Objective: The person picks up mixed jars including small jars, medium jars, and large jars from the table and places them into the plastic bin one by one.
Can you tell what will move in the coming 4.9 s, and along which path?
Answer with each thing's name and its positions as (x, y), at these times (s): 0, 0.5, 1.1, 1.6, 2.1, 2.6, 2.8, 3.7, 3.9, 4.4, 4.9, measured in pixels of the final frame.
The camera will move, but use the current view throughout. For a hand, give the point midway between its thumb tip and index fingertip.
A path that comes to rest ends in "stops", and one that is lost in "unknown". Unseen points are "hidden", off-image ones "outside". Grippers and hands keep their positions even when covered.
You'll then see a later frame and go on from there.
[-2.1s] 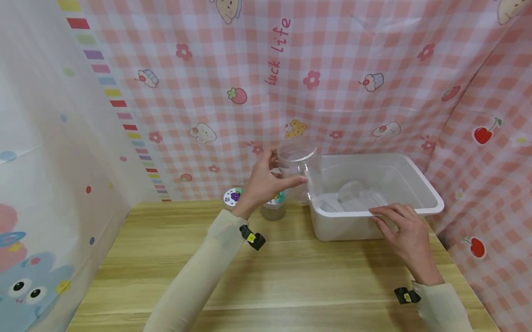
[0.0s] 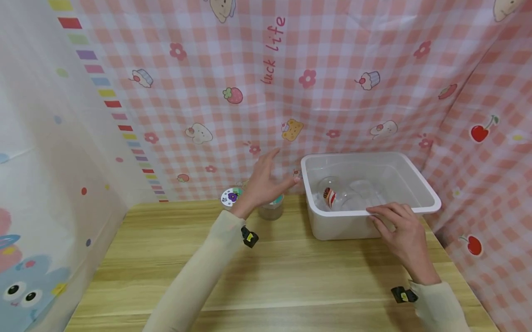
small jar with purple grape lid: (233, 202) (233, 202) (233, 202) (235, 203) (234, 203) (234, 204) (234, 204) (235, 194) (236, 191) (244, 184) (259, 175)
left hand: (286, 163) (270, 173) (249, 182) (238, 185) (235, 192) (237, 197) (237, 197) (237, 188) (238, 186) (248, 177) (262, 170)

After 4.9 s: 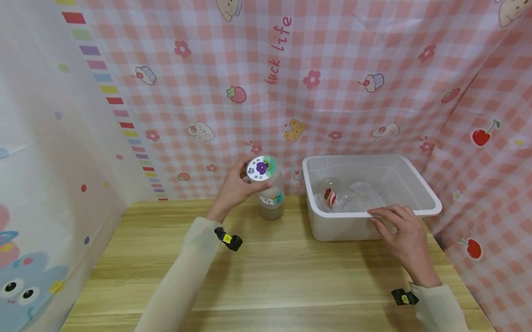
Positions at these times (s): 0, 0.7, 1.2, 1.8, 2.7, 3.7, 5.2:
small jar with purple grape lid: (264, 175) (295, 169) (318, 172) (328, 175) stops
left hand: (264, 170) (291, 162) (314, 165) (322, 169) (284, 173) (270, 190) (265, 192)

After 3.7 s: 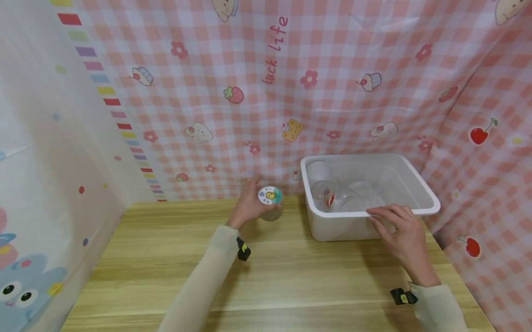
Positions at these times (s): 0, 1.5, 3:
small jar with yellow fruit lid: (270, 203) (267, 201) (284, 175)
left hand: (269, 190) (264, 193) (278, 170)

